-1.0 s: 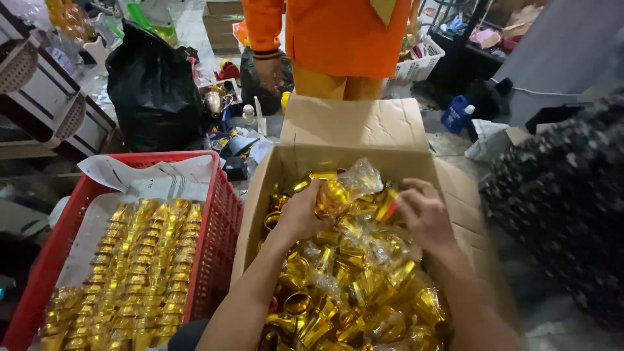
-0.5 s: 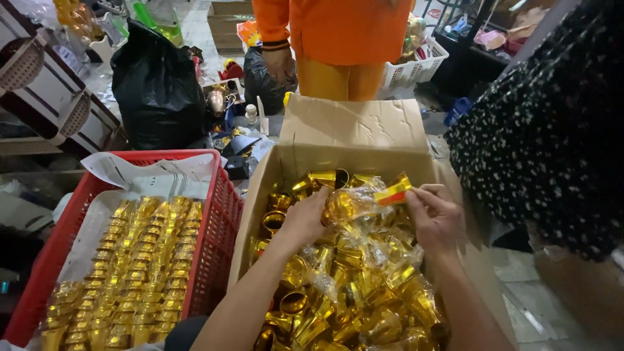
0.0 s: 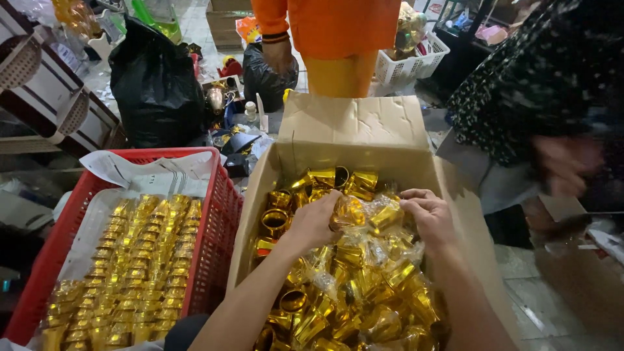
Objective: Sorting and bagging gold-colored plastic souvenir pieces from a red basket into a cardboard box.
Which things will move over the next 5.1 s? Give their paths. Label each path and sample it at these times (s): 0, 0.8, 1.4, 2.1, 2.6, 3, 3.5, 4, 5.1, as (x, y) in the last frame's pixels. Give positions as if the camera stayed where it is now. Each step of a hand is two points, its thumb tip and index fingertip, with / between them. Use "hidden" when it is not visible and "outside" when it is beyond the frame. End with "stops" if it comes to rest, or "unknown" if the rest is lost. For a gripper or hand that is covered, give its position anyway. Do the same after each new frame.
stack of gold cups with clear plastic bag: (349, 212) (354, 214) (352, 224) (358, 239) (341, 200) (337, 196) (331, 203) (342, 212) (351, 212)
gold plastic cup: (387, 214) (378, 197) (362, 205) (364, 225) (343, 185) (340, 182) hidden hidden hidden
gold plastic cup: hidden hidden hidden hidden hidden hidden (371, 213) (384, 191) (370, 194)
left hand: (338, 236)/(342, 206) (358, 253)/(353, 209) (354, 256)/(357, 207) (366, 270)/(373, 229) (352, 220)/(326, 179) (347, 223)/(324, 174) (324, 233)/(325, 189) (320, 239)/(337, 200) (352, 242)/(350, 200)
right hand: (399, 203)/(394, 206) (369, 225)/(376, 197) (376, 217)/(377, 214) (375, 216)/(377, 221) (363, 244)/(359, 233) (354, 280)/(351, 249) (373, 228)/(375, 202) (390, 201)/(396, 206) (376, 212)/(380, 208)

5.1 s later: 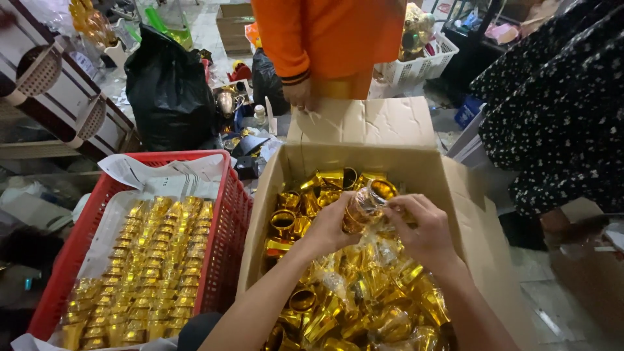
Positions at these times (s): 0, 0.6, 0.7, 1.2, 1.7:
stack of gold cups with clear plastic bag: (359, 213) (366, 228) (371, 243) (355, 236) (378, 226)
gold plastic cup: (377, 194) (378, 220) (377, 228) (364, 223) hidden
left hand: (360, 241)/(358, 200) (364, 238)/(366, 195) (366, 224)/(371, 193) (349, 208)/(355, 210) (384, 249)/(375, 197)
right hand: (384, 212)/(388, 208) (378, 221)/(378, 217) (371, 225)/(372, 220) (379, 233)/(384, 229) (394, 209)/(394, 228)

